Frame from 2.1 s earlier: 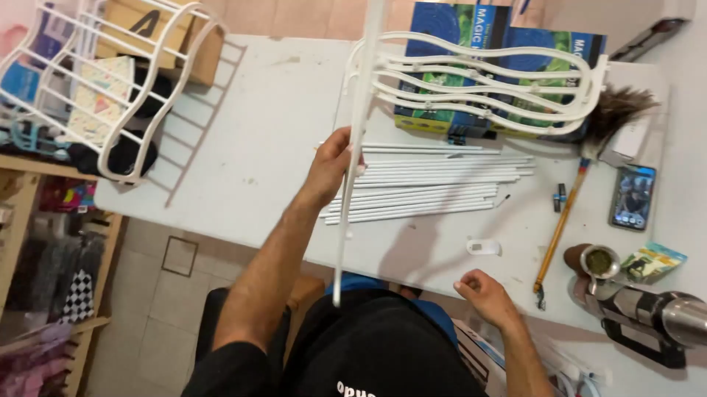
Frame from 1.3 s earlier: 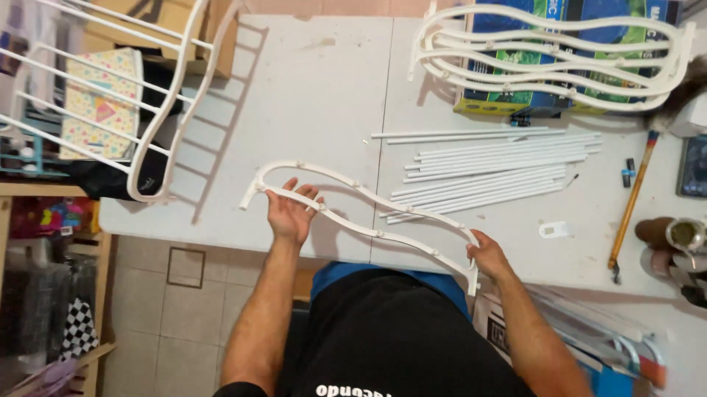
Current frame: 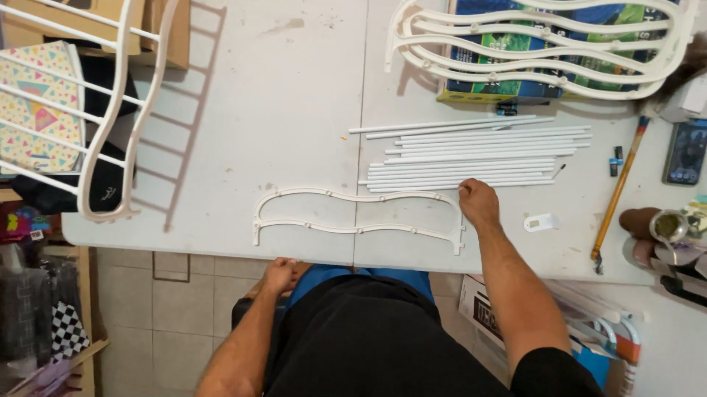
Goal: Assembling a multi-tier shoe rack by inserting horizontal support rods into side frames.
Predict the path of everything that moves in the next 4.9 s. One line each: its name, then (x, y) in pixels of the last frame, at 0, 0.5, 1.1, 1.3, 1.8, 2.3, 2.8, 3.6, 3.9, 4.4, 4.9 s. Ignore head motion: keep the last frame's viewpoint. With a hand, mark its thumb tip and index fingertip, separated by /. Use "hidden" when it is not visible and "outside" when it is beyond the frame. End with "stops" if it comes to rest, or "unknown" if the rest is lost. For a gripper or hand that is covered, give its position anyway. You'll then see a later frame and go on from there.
white wavy plastic side frame: (359, 214) (359, 214) (359, 214) (359, 214) (368, 214) (364, 208) (357, 200) (341, 196) (340, 198) (335, 201) (331, 203)
white tube rod: (462, 186) (465, 193) (473, 174) (424, 202) (267, 274) (228, 236) (200, 227) (174, 198) (165, 199) (176, 188) (179, 179)
left hand: (296, 260)/(295, 262) (313, 247)/(310, 246) (350, 242)/(344, 219) (351, 243)/(359, 233) (269, 226)/(266, 207) (266, 193)/(270, 190) (258, 181)/(264, 179) (258, 173)/(259, 169) (262, 173)/(263, 171) stops
right hand: (463, 190)/(461, 187) (468, 195)/(468, 190) (440, 180)/(424, 189) (391, 205)/(380, 226) (251, 245)/(253, 238) (227, 215)/(239, 208) (213, 206)/(225, 198) (199, 184)/(210, 180) (199, 185)/(207, 182) (215, 182)/(222, 191) (222, 176)/(228, 184)

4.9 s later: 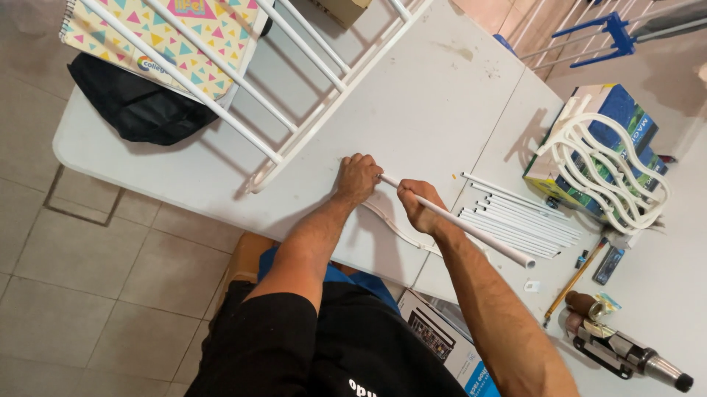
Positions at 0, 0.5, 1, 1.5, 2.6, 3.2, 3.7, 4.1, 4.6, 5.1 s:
white wavy plastic side frame: (404, 224) (418, 226) (421, 228) (421, 228) (419, 225) stops
white tube rod: (444, 214) (479, 192) stops
white tube rod: hidden (505, 243) (505, 243) (530, 263) (438, 299) (413, 271) (398, 243) (394, 233) (388, 227) (388, 227)
left hand: (379, 178)/(378, 179) (378, 181)/(377, 173) (364, 229)/(362, 215) (357, 274)/(355, 260) (334, 204)/(337, 190) (342, 195)/(345, 190) (343, 195)/(343, 193) (341, 195)/(342, 190) (330, 216)/(330, 205) (365, 282)/(360, 272)
right hand: (403, 194)/(400, 202) (429, 270)/(428, 258) (508, 258)/(511, 245) (523, 261)/(523, 261) (382, 232)/(381, 213) (358, 213)/(356, 206) (349, 203)/(347, 210) (347, 219)/(360, 189) (482, 252)/(481, 244) (523, 205)/(516, 193)

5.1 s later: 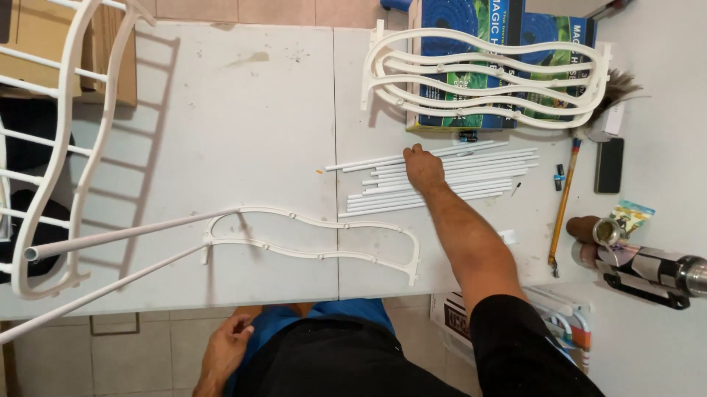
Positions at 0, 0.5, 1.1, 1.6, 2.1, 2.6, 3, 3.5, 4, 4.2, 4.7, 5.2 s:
white wavy plastic side frame: (315, 239) (315, 239) (315, 239) (311, 246) (309, 241) (305, 240) (308, 239) (302, 242) (293, 232) (307, 231) (307, 231) (297, 238)
white tube rod: (411, 156) (414, 149) (352, 314) (315, 314) (300, 291) (272, 308) (274, 255) (262, 246) (235, 227) stops
white tube rod: hidden (426, 160) (426, 160) (426, 160) (426, 160) (426, 160) (426, 160) (426, 160) (426, 160) (425, 152) (426, 153) (403, 293)
left hand: (248, 329)/(250, 319) (259, 315)/(256, 304) (284, 270)/(283, 248) (280, 243)/(281, 226) (279, 218)/(280, 219) (283, 217)/(277, 216) (288, 211)/(283, 212) (287, 216)/(285, 217) (282, 217)/(279, 201) (276, 232)/(267, 217) (268, 288)/(263, 277) (249, 254)/(250, 245)
right hand: (423, 169)/(411, 160) (414, 153)/(420, 151) (298, 290)/(290, 283) (278, 265)/(275, 259) (279, 248)/(279, 241) (270, 251)/(270, 244) (266, 230)/(269, 228) (268, 234)/(276, 220) (408, 206)/(410, 198) (429, 158)/(429, 155) (432, 154)/(434, 157) (343, 284)/(334, 278)

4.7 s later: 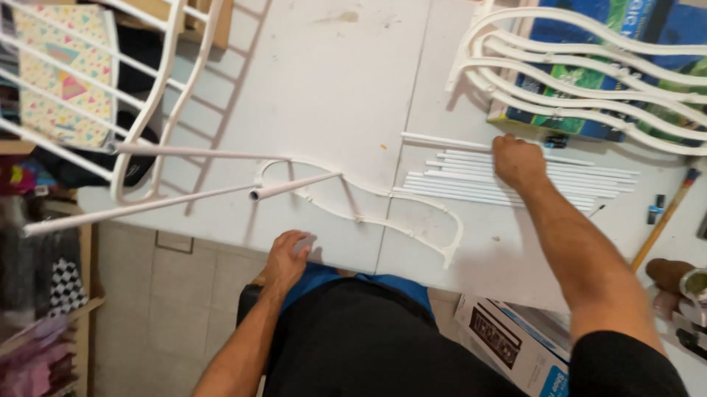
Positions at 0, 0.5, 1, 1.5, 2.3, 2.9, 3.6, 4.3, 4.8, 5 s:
white wavy plastic side frame: (359, 204) (344, 207) (347, 199) (338, 199) (344, 195) (352, 199) stops
white tube rod: (497, 149) (440, 289) (304, 270) (270, 272) (255, 239) (240, 237) stops
white tube rod: hidden hidden hidden hidden hidden (503, 165) (536, 160) (470, 284) (383, 281) (372, 274)
left hand: (308, 248)/(305, 237) (296, 212)/(298, 204) (309, 202)/(309, 197) (298, 200)/(291, 197) (301, 198)/(299, 202) (301, 226)/(297, 225) (337, 260)/(339, 254) (382, 253)/(387, 239) (377, 204)/(381, 194) (381, 198)/(386, 193)
right hand: (505, 151)/(505, 155) (381, 264)/(373, 256) (275, 237)/(276, 237) (259, 240)/(263, 239) (261, 216)/(267, 227) (422, 230)/(429, 222) (512, 158)/(512, 159) (448, 248)/(463, 262) (385, 233)/(384, 225) (382, 225)/(378, 217)

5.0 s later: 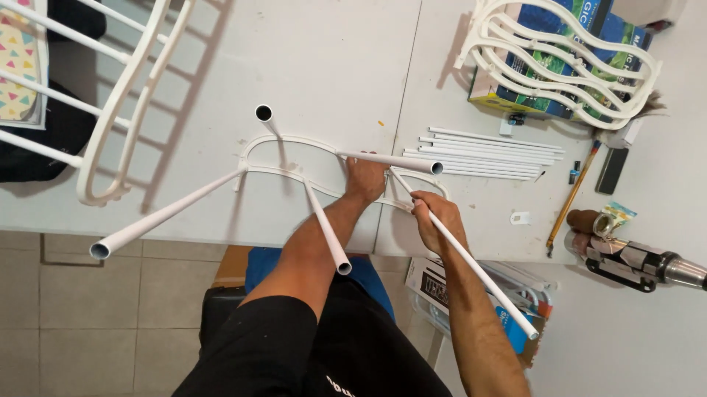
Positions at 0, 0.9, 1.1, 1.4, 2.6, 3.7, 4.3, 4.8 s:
white tube rod: (455, 245) (460, 201) (458, 208) (460, 206) (466, 195) stops
white tube rod: hidden hidden hidden (496, 138) (513, 144) (446, 344) (390, 296) (399, 248)
left hand: (381, 177)/(385, 171) (380, 165)/(378, 168) (380, 164)/(379, 169) (385, 167)/(383, 170) (377, 247)/(368, 230) (367, 232)/(370, 224) (352, 198)/(347, 198) (349, 191)/(346, 196)
right hand: (421, 200)/(412, 193) (405, 173)/(407, 191) (408, 176)/(408, 194) (405, 178)/(402, 187) (497, 144)/(497, 143) (389, 268)/(380, 265) (361, 237)/(358, 241) (357, 209)/(368, 227)

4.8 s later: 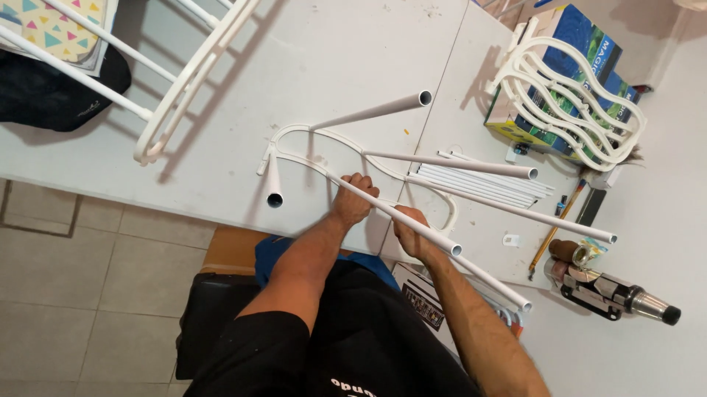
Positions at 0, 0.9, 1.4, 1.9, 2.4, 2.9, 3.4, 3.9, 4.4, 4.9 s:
white tube rod: (447, 251) (485, 253) stops
white tube rod: hidden (521, 172) (538, 178) (563, 175) (602, 277) (572, 278) (560, 260) (563, 247) (546, 239) (539, 234)
left hand: (374, 195)/(370, 200) (369, 205)/(370, 196) (369, 259)/(366, 247) (410, 266)/(407, 256) (437, 208)/(442, 194) (457, 197)/(451, 198) (448, 196)/(442, 200) stops
right hand: (392, 212)/(397, 231) (422, 255)/(421, 239) (506, 180)/(502, 171) (535, 173)/(538, 168) (550, 244)/(533, 234) (528, 246)/(514, 242) (523, 234)/(509, 232) (512, 213)/(504, 229) (497, 213)/(501, 225) (500, 221)/(499, 215)

